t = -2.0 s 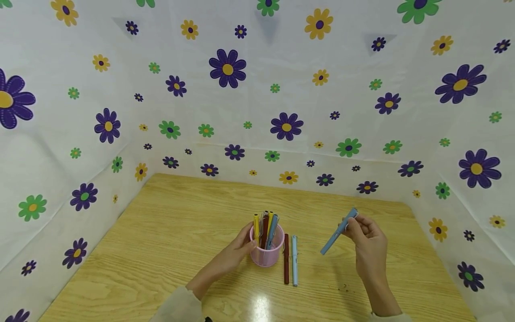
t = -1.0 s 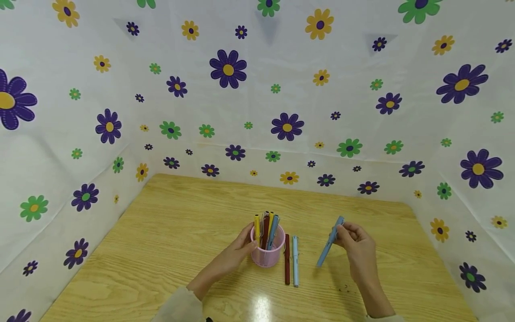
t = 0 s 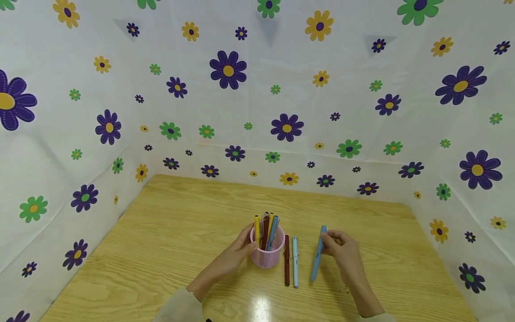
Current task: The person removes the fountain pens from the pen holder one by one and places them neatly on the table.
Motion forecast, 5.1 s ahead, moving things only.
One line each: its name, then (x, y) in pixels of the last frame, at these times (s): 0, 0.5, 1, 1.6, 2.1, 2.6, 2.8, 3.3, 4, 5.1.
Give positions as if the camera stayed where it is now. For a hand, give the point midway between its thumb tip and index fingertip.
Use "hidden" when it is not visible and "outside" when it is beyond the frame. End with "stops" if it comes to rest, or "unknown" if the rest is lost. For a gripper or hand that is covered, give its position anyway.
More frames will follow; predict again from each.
blue fountain pen: (319, 254) (310, 258) (307, 259) (307, 262) (300, 263) stops
right hand: (323, 231) (313, 235) (309, 237) (308, 240) (311, 238) (306, 225) (301, 221) (290, 216) (278, 215) (284, 213)

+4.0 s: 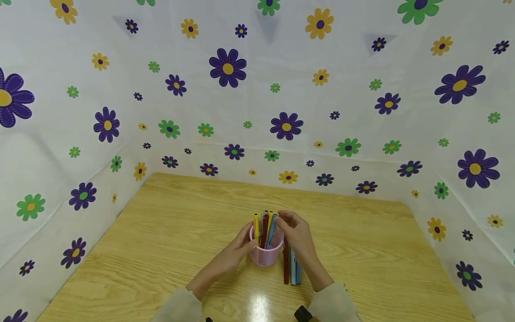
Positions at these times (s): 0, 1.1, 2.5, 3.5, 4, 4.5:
blue fountain pen: (270, 234) (277, 227) (311, 212) (334, 227) (335, 234) (332, 239)
right hand: (277, 213) (283, 212) (325, 198) (342, 207) (341, 212) (335, 216)

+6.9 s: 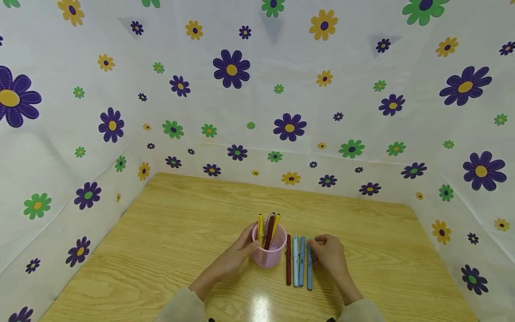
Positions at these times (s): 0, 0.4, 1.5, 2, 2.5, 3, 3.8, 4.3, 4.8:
yellow fountain pen: (275, 227) (275, 227) (275, 227) (274, 229) (272, 229) (279, 223) (304, 212) (315, 214) (322, 223)
right hand: (311, 239) (311, 238) (284, 217) (278, 218) (274, 220) (284, 211) (311, 197) (321, 198) (326, 207)

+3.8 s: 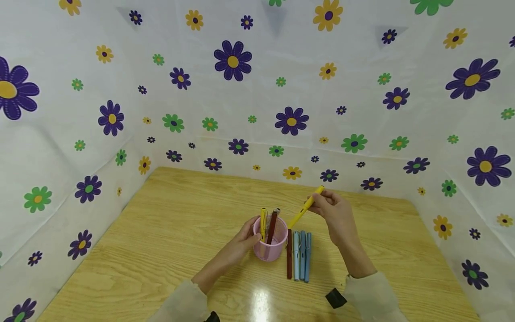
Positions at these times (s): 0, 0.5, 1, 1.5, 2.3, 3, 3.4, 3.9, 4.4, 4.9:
yellow fountain pen: (306, 207) (316, 210) (323, 219) (328, 228) (326, 244) (324, 254) (323, 260) (324, 263) stops
right hand: (313, 193) (323, 194) (328, 202) (331, 209) (328, 223) (324, 230) (322, 235) stops

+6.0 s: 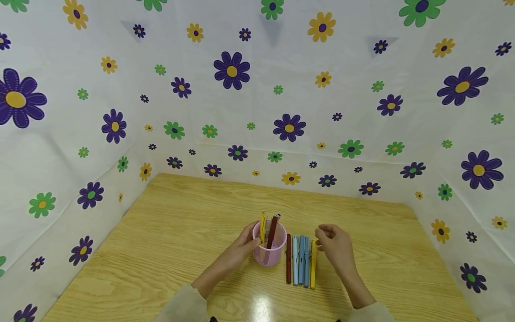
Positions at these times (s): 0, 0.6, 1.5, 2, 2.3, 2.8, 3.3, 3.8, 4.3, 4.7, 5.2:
dark red fountain pen: (271, 234) (271, 234) (271, 234) (268, 233) (269, 232) (283, 227) (295, 216) (308, 216) (319, 221) (325, 226) (331, 231)
right hand: (317, 226) (298, 219) (278, 219) (270, 221) (271, 222) (287, 212) (304, 203) (315, 200) (325, 203) (329, 205) (334, 210)

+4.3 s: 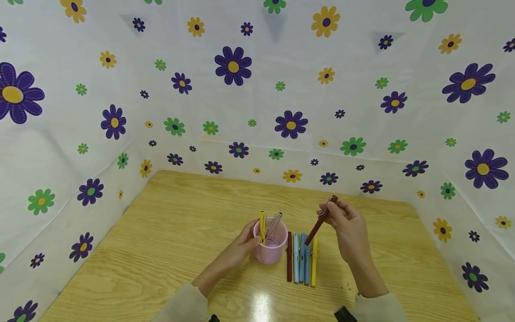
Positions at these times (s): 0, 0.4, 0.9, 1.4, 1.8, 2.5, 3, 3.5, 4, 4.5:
dark red fountain pen: (321, 220) (326, 225) (333, 230) (336, 234) (338, 240) (333, 252) (329, 259) (328, 262) (326, 264) (319, 263)
right hand: (327, 201) (331, 203) (336, 209) (338, 212) (339, 218) (334, 228) (330, 235) (328, 238) stops

